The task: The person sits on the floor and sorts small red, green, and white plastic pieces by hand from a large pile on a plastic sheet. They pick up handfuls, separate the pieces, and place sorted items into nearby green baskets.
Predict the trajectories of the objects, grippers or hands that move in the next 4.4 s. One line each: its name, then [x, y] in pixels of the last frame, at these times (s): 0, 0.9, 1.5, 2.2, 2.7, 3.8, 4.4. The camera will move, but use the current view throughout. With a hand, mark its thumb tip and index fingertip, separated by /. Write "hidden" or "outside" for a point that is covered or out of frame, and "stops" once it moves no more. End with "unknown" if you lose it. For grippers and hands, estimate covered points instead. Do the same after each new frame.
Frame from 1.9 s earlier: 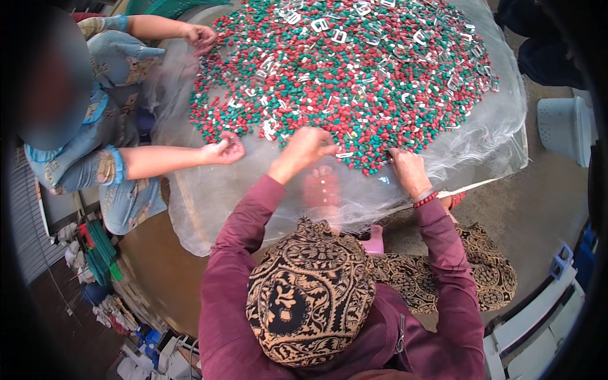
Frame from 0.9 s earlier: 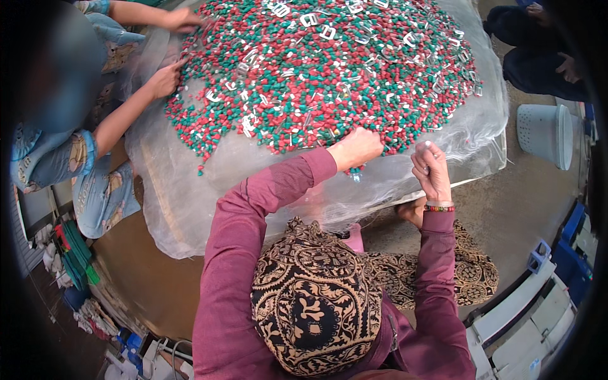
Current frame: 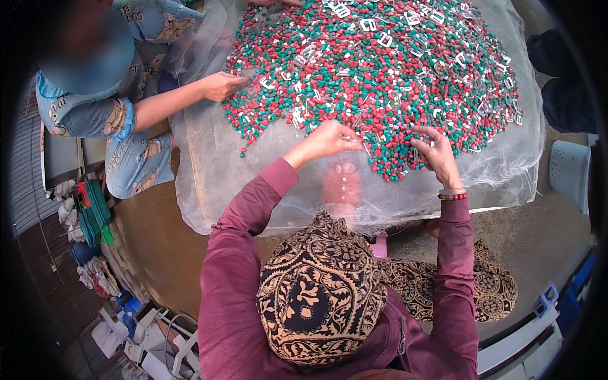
handful of small silver metal pins: [455, 174] [463, 163] [440, 153] [415, 142] [376, 107] hidden hidden
left hand: [361, 147]/[357, 142] [359, 122]/[356, 121] [347, 146]/[341, 141] [340, 116]/[348, 121] [387, 106]/[384, 93] [343, 134]/[343, 122] [321, 8]/[315, 9]
right hand: [413, 146]/[412, 140] [472, 146]/[461, 153] [413, 153]/[421, 152] [420, 124]/[413, 129] [382, 84]/[367, 72] outside [441, 186]/[438, 171]

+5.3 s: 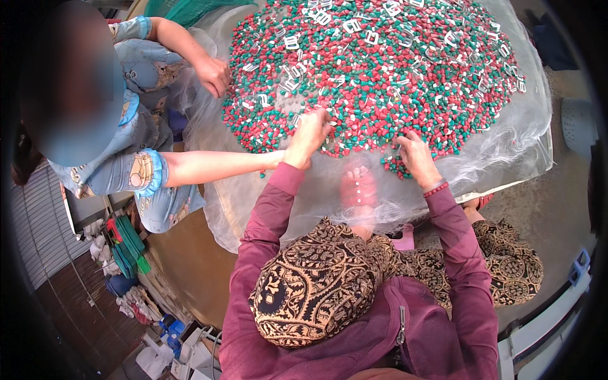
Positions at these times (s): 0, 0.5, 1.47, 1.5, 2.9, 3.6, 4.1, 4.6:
handful of small silver metal pins: hidden hidden hidden hidden [372, 106] [390, 143] hidden hidden
left hand: [324, 126]/[327, 116] [355, 111]/[364, 109] [355, 135]/[349, 131] [349, 134]/[343, 131] [291, 126]/[294, 139] [321, 139]/[321, 133] [318, 132]/[315, 131] [336, 112]/[330, 107]
right hand: [404, 149]/[398, 141] [395, 158]/[386, 142] [382, 84]/[381, 76] [378, 84]/[381, 73] [378, 108]/[373, 115] [389, 124]/[395, 153] [350, 151]/[354, 146] [375, 136]/[374, 132]

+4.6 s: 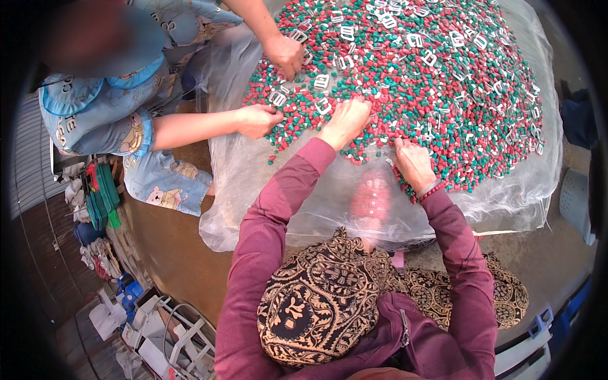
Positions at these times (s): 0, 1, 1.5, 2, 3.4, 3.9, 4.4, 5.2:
handful of small silver metal pins: hidden [432, 164] hidden hidden hidden [473, 194] hidden hidden
handful of small silver metal pins: hidden hidden [352, 121] hidden hidden hidden [396, 129] hidden
left hand: [370, 117]/[365, 110] [353, 133]/[349, 129] [345, 97]/[353, 112] [367, 94]/[358, 88] [402, 119]/[390, 121] [428, 128]/[424, 134] [410, 117]/[410, 123] [386, 101]/[391, 108]
right hand: [399, 152]/[400, 148] [434, 150]/[431, 150] [444, 117]/[455, 120] [410, 133]/[411, 138] [416, 152]/[420, 149] [483, 191]/[478, 190] [495, 169]/[500, 167] [455, 158]/[456, 152]

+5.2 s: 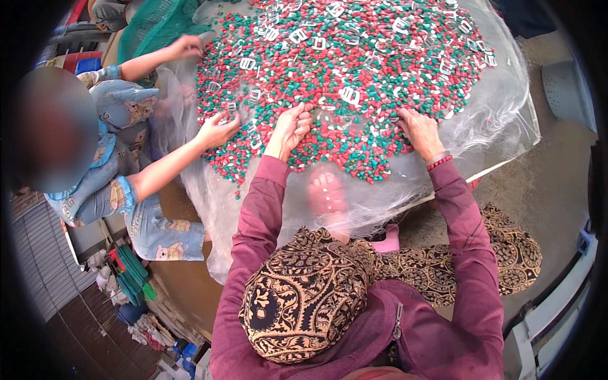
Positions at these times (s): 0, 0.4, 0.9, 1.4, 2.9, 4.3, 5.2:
handful of small silver metal pins: hidden [412, 119] [418, 128] [426, 139] [384, 109] hidden hidden
left hand: [305, 103]/[313, 106] [371, 134]/[373, 129] [351, 118]/[349, 119] [399, 164]/[400, 175] [325, 101]/[323, 96] [322, 105]/[324, 97] [289, 101]/[307, 99]
right hand: [400, 121]/[399, 114] [409, 119]/[406, 111] [402, 128]/[406, 123] [428, 117]/[420, 127] [380, 89]/[375, 98] [361, 123]/[364, 119] [366, 123]/[364, 120]

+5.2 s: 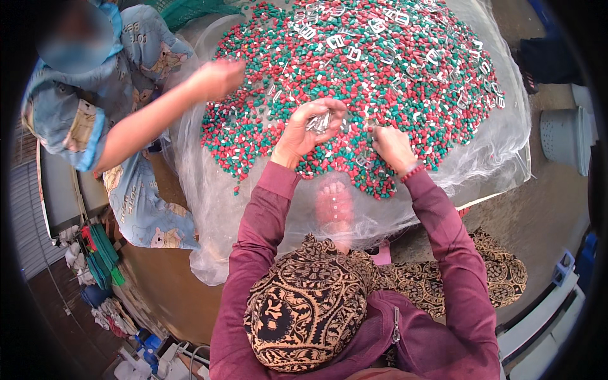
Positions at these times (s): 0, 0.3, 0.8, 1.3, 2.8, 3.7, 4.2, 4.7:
handful of small silver metal pins: hidden [433, 155] hidden hidden [381, 144] hidden hidden hidden
handful of small silver metal pins: [318, 123] hidden hidden hidden hidden [268, 139] [268, 132] [282, 126]
left hand: [324, 103]/[341, 105] [369, 155]/[369, 147] [345, 121]/[344, 117] [277, 100]/[277, 101] [312, 105]/[306, 103] [265, 124]/[268, 128] [262, 114]/[268, 125] [276, 107]/[285, 111]
right hand: [380, 139]/[379, 135] [441, 147]/[436, 146] [441, 138]/[441, 148] [310, 131]/[314, 133] [375, 119]/[364, 114] [336, 102]/[338, 103] [326, 100]/[324, 99] [319, 93]/[319, 96]

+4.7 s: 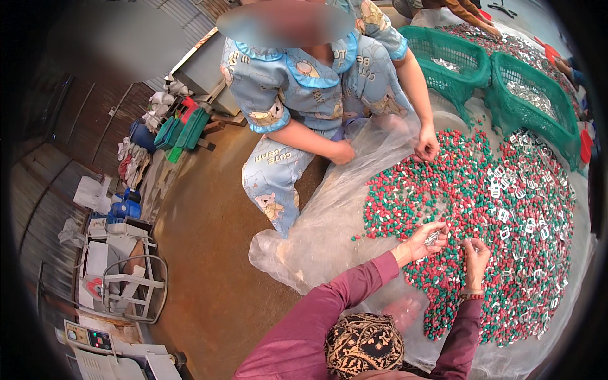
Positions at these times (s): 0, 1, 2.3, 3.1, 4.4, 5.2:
left hand: [442, 223]/[445, 231] [460, 300]/[460, 293] [450, 269]/[456, 276] [462, 284]/[473, 290] [508, 145]/[515, 153] [490, 272]/[498, 270]
right hand: [467, 239]/[465, 240] [444, 286]/[451, 280] [484, 284]/[472, 291] [460, 300]/[481, 280] [517, 325]/[526, 318] unknown

